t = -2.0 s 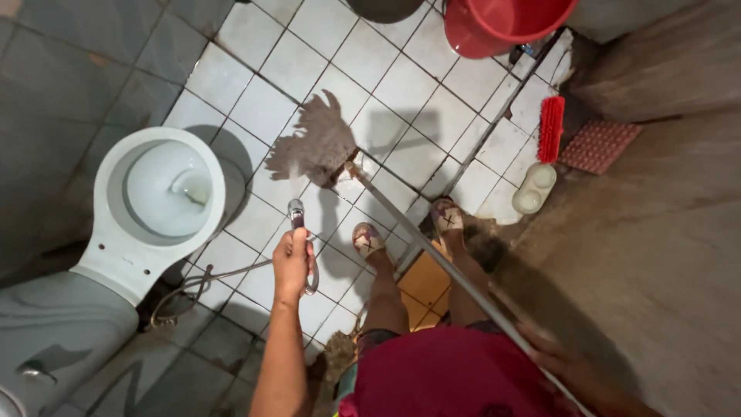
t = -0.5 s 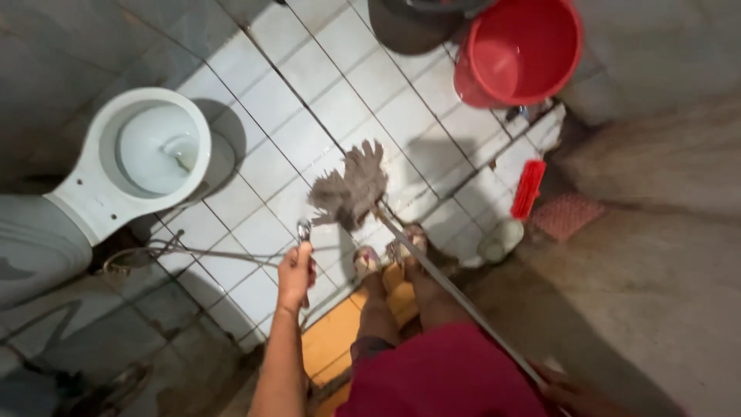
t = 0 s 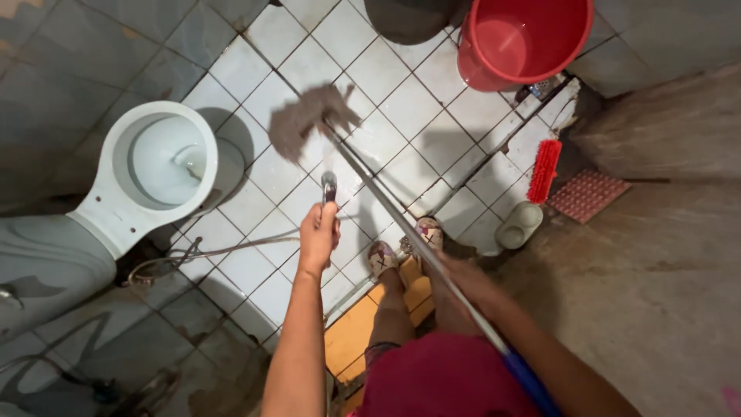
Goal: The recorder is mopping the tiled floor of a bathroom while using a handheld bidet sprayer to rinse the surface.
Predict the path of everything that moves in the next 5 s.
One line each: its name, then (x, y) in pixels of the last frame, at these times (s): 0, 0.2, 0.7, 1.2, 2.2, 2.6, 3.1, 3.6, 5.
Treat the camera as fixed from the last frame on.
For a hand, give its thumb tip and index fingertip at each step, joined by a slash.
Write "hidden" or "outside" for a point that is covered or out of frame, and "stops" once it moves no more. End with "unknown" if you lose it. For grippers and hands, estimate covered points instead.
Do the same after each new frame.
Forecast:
string mop with metal handle: (399, 220) (376, 171) (454, 209) (439, 200) (416, 141) (458, 180) (413, 124) (425, 126) (436, 144)
handheld bidet sprayer: (329, 195) (329, 180) (328, 178) (332, 169) (321, 133) (323, 125) (307, 97) (335, 104) (374, 139)
left hand: (335, 205)/(337, 218) (331, 191)/(335, 202) (330, 185)/(335, 195) (334, 178)/(337, 190) (321, 146)/(323, 161) (325, 138)/(327, 152) (312, 112)/(313, 127) (333, 120)/(334, 133) (369, 152)/(370, 165)
right hand: (444, 266)/(441, 265) (400, 199)/(396, 190) (513, 284)/(506, 267) (503, 276)/(498, 259) (472, 222)/(465, 212) (523, 279)/(522, 267) (443, 170)/(443, 161) (466, 186)/(461, 180) (474, 221)/(463, 214)

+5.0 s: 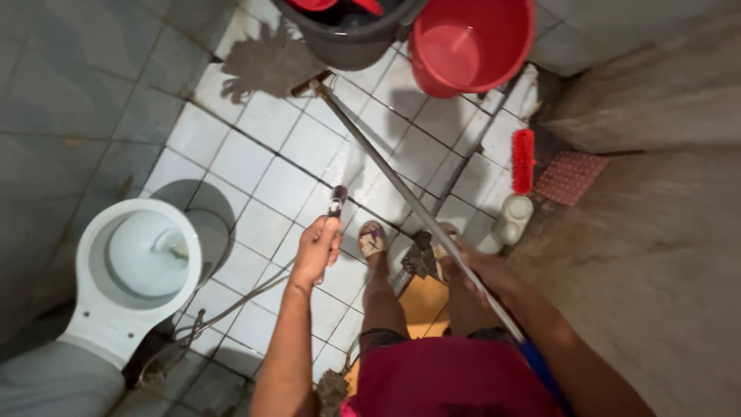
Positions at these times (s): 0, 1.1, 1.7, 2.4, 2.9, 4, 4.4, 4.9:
string mop with metal handle: (399, 185) (442, 207) (443, 274) (424, 275) (413, 332) (419, 308) (406, 322) (426, 276)
handheld bidet sprayer: (336, 205) (356, 218) (362, 244) (337, 270) (338, 285) (329, 269) (318, 269) (331, 266)
left hand: (335, 221)/(341, 231) (353, 233)/(355, 244) (354, 258)/(354, 269) (327, 285)/(328, 294) (327, 300)/(327, 309) (319, 283)/(321, 294) (309, 282)/(312, 292) (321, 283)/(322, 294)
right hand: (461, 253)/(449, 245) (476, 278)/(469, 264) (478, 396)/(472, 378) (434, 363)/(422, 373) outside outside outside (431, 335)/(418, 351)

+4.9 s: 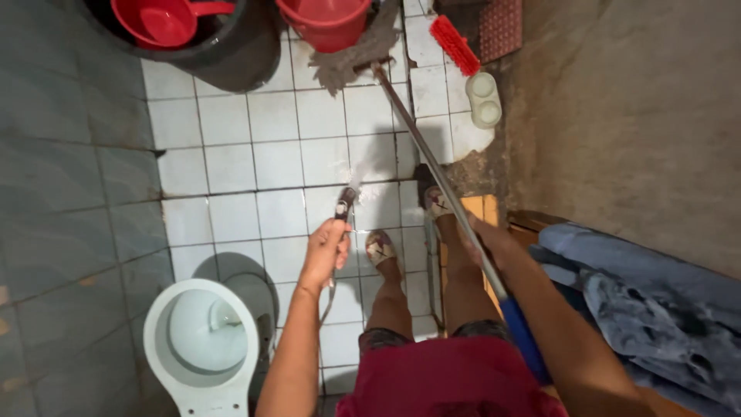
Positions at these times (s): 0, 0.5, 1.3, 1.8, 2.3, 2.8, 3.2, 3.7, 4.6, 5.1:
string mop with metal handle: (438, 174) (446, 224) (430, 166) (473, 247) (418, 173) (439, 206) (457, 230) (439, 173) (446, 213) (448, 185)
handheld bidet sprayer: (343, 207) (353, 210) (356, 207) (374, 231) (344, 211) (339, 207) (352, 210) (348, 208) (368, 191) (370, 198)
left hand: (343, 225)/(351, 234) (351, 226)/(359, 236) (355, 223)/(362, 232) (370, 242)/(376, 254) (345, 226)/(354, 234) (338, 221)/(347, 231) (350, 223)/(358, 234) (346, 222)/(353, 233) (367, 206)/(373, 216) (368, 214)/(373, 224)
right hand: (474, 218)/(471, 238) (523, 326)/(516, 332) (460, 218)/(456, 207) (558, 338)/(554, 320) (466, 227)/(463, 212) (502, 280)/(496, 263) (517, 315)/(511, 301) (472, 233)/(465, 240) (482, 303)/(486, 284) (491, 269)/(481, 238)

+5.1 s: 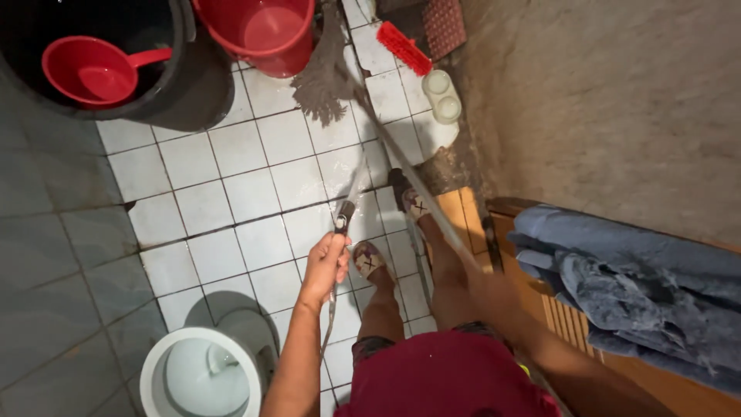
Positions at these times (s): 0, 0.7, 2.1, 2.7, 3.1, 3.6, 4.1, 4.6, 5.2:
string mop with metal handle: (423, 195) (401, 184) (468, 236) (450, 172) (476, 191) (476, 218) (469, 167) (483, 195) (471, 168)
handheld bidet sprayer: (343, 220) (370, 164) (367, 196) (358, 200) (377, 198) (388, 195) (394, 171) (391, 184) (372, 161)
red scrub brush head: (404, 47) (404, 47) (404, 47) (404, 47) (404, 47) (404, 47) outside (409, 4) (409, 4)
left hand: (343, 236)/(350, 245) (368, 177)/(381, 185) (364, 214)/(374, 220) (359, 217)/(367, 224) (375, 217)/(384, 225) (386, 212)/(393, 219) (393, 189)/(399, 198) (392, 200)/(396, 210) (377, 181)/(381, 193)
right hand: (476, 273)/(461, 244) (433, 250)/(421, 231) (533, 335)/(522, 319) (461, 211)/(471, 222) (542, 313)/(540, 318) (510, 276)/(510, 288) (478, 189)/(476, 182) (512, 238)/(513, 224) (489, 195)/(486, 189)

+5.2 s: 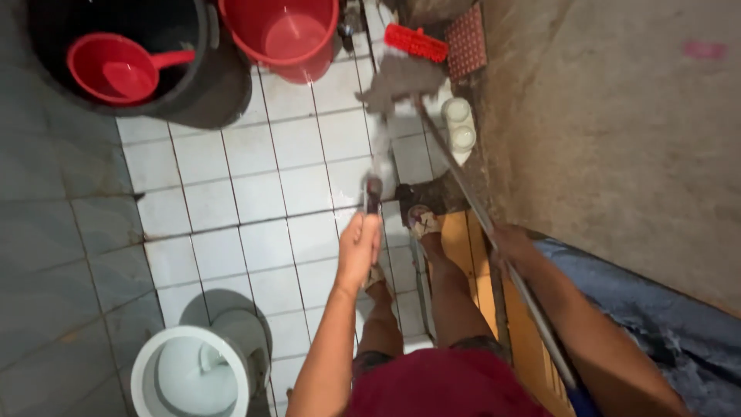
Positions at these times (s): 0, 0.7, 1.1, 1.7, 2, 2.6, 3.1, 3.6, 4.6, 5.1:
string mop with metal handle: (472, 203) (454, 206) (451, 192) (467, 197) (476, 186) (463, 269) (467, 259) (478, 261) (436, 198) (453, 264)
handheld bidet sprayer: (372, 198) (355, 201) (360, 194) (381, 177) (388, 176) (379, 239) (391, 221) (383, 218) (376, 207) (383, 234)
left hand: (375, 218)/(379, 229) (355, 219)/(363, 226) (363, 210)/(371, 217) (380, 195)/(390, 202) (387, 195)/(396, 203) (378, 257)/(385, 266) (389, 239)/(396, 248) (383, 235)/(390, 243) (375, 223)/(382, 232) (380, 251)/(385, 260)
right hand: (490, 232)/(487, 225) (477, 238)/(475, 232) (469, 209)/(468, 219) (496, 232)/(493, 251) (494, 207)/(491, 217) (529, 358)/(521, 356) (516, 353)/(512, 335) (521, 356)/(522, 331) (451, 232)/(449, 217) (507, 350)/(504, 329)

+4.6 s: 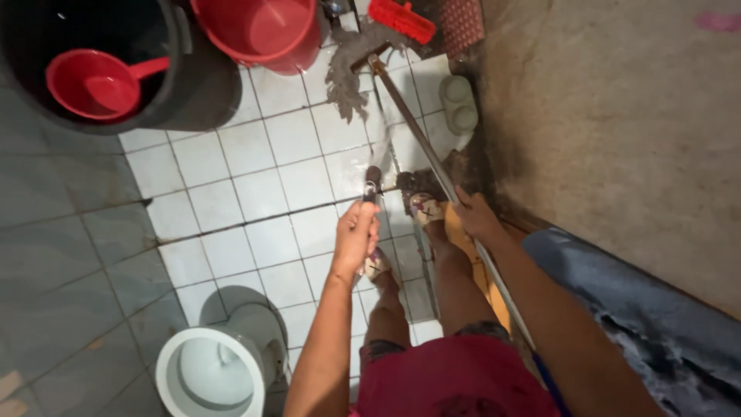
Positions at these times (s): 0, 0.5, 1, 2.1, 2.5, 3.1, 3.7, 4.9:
string mop with metal handle: (440, 174) (460, 242) (437, 187) (394, 280) (376, 280) (350, 236) (368, 218) (392, 197)
handheld bidet sprayer: (370, 189) (379, 216) (358, 199) (268, 207) (277, 230) (270, 204) (259, 206) (267, 204)
left hand: (370, 206)/(378, 214) (376, 233)/(383, 243) (359, 218)/(367, 226) (265, 227)/(277, 235) (271, 244)/(281, 251) (265, 223)/(275, 230) (259, 225)/(269, 231) (269, 221)/(278, 228)
right hand: (456, 209)/(455, 193) (514, 328)/(513, 307) (449, 213)/(449, 198) (409, 354)/(417, 328) (422, 411)/(433, 371) (365, 306)/(374, 284) (391, 323)/(404, 297) (426, 286)/(428, 278)

